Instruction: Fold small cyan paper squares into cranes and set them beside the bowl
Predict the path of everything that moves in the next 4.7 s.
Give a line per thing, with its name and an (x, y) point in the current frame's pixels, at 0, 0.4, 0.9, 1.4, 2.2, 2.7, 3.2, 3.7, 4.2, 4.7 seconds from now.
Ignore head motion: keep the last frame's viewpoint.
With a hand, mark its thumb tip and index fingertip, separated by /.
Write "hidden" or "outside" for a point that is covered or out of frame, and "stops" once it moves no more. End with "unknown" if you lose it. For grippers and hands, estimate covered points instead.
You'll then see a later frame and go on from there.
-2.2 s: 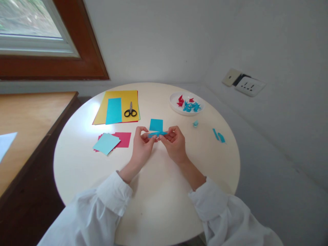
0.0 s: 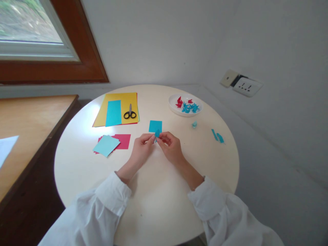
right hand: (157, 138)/(157, 138) (157, 139)/(158, 139) (156, 139)/(158, 137) (158, 138)/(157, 138) (159, 138)/(156, 139) (158, 139)/(152, 138) (157, 138)/(156, 133) (156, 138)/(155, 139) (157, 138)/(158, 138) (162, 133)/(160, 133)

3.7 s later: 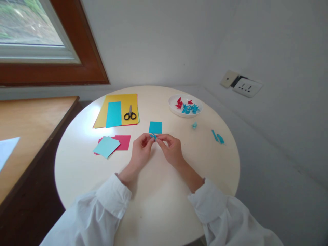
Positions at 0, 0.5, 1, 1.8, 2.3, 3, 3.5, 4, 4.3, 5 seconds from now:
left hand: (156, 138)/(156, 140) (157, 138)/(154, 142) (157, 138)/(156, 141) (158, 140)/(158, 140) (157, 139)/(155, 141) (158, 139)/(156, 139) (156, 137)/(155, 142) (154, 135)/(153, 138) (152, 135)/(151, 138) (144, 129)/(144, 133)
right hand: (157, 139)/(155, 140) (157, 139)/(158, 140) (162, 134)/(160, 134) (158, 139)/(161, 139) (158, 141)/(157, 139) (157, 140)/(162, 138) (154, 141)/(154, 147) (151, 143)/(155, 149) (151, 144)/(154, 149) (151, 146)/(155, 151)

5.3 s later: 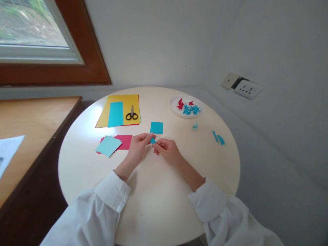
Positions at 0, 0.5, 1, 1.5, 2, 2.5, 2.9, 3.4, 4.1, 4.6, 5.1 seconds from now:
left hand: (155, 133)/(156, 138) (161, 139)/(158, 147) (157, 138)/(154, 145) (157, 137)/(153, 133) (156, 139)/(158, 138) (160, 142)/(158, 141) (159, 141)/(158, 140) (157, 139)/(156, 140) (158, 138)/(154, 134) (157, 137)/(156, 140) (158, 137)/(157, 139)
right hand: (152, 144)/(155, 150) (154, 141)/(157, 148) (158, 142)/(156, 140) (157, 143)/(156, 142) (158, 143)/(156, 141) (159, 140)/(159, 140) (159, 140)/(158, 140) (157, 139)/(158, 139) (157, 140)/(160, 139) (155, 141)/(159, 140) (156, 141)/(156, 145)

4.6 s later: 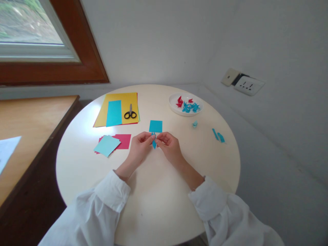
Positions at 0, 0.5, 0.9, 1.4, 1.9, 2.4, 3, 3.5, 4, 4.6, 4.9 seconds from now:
left hand: (156, 136)/(155, 138) (157, 136)/(156, 138) (157, 136)/(155, 140) (154, 134)/(152, 141) (152, 134)/(150, 134) (156, 140)/(159, 134) (155, 139)/(157, 136) (155, 137)/(156, 136) (156, 137)/(156, 136) (153, 135)/(152, 130) (155, 136)/(154, 135)
right hand: (154, 140)/(158, 139) (155, 140)/(155, 144) (152, 142)/(153, 145) (151, 144)/(151, 146) (151, 143)/(153, 147) (157, 138)/(156, 140) (158, 138)/(156, 141) (156, 139)/(157, 136) (156, 139)/(157, 140) (161, 134)/(157, 138) (157, 141)/(155, 136)

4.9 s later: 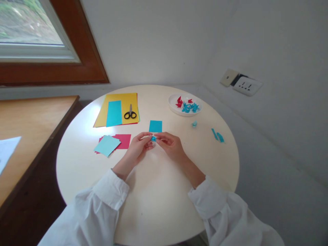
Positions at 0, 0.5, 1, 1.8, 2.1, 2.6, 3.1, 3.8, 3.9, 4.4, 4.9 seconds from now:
left hand: (154, 136)/(153, 135) (157, 140)/(160, 136) (159, 141)/(160, 138) (158, 141)/(153, 141) (158, 142)/(154, 141) (157, 139)/(155, 138) (153, 137)/(155, 136) (154, 136)/(153, 134) (155, 136)/(151, 133) (156, 137)/(154, 137) (155, 137)/(155, 135)

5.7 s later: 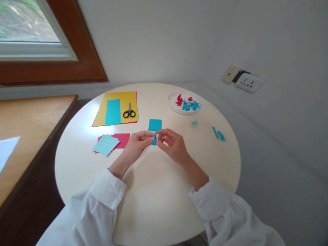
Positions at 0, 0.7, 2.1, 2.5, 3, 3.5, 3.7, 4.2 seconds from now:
left hand: (155, 138)/(156, 137) (155, 137)/(152, 141) (156, 137)/(156, 139) (162, 141)/(156, 145) (154, 141)/(153, 145) (154, 139)/(154, 139) (155, 136)/(154, 131) (154, 136)/(154, 136)
right hand: (157, 142)/(155, 135) (157, 141)/(153, 136) (156, 138)/(156, 138) (160, 134)/(161, 134) (154, 139)/(157, 138) (157, 136)/(157, 135) stops

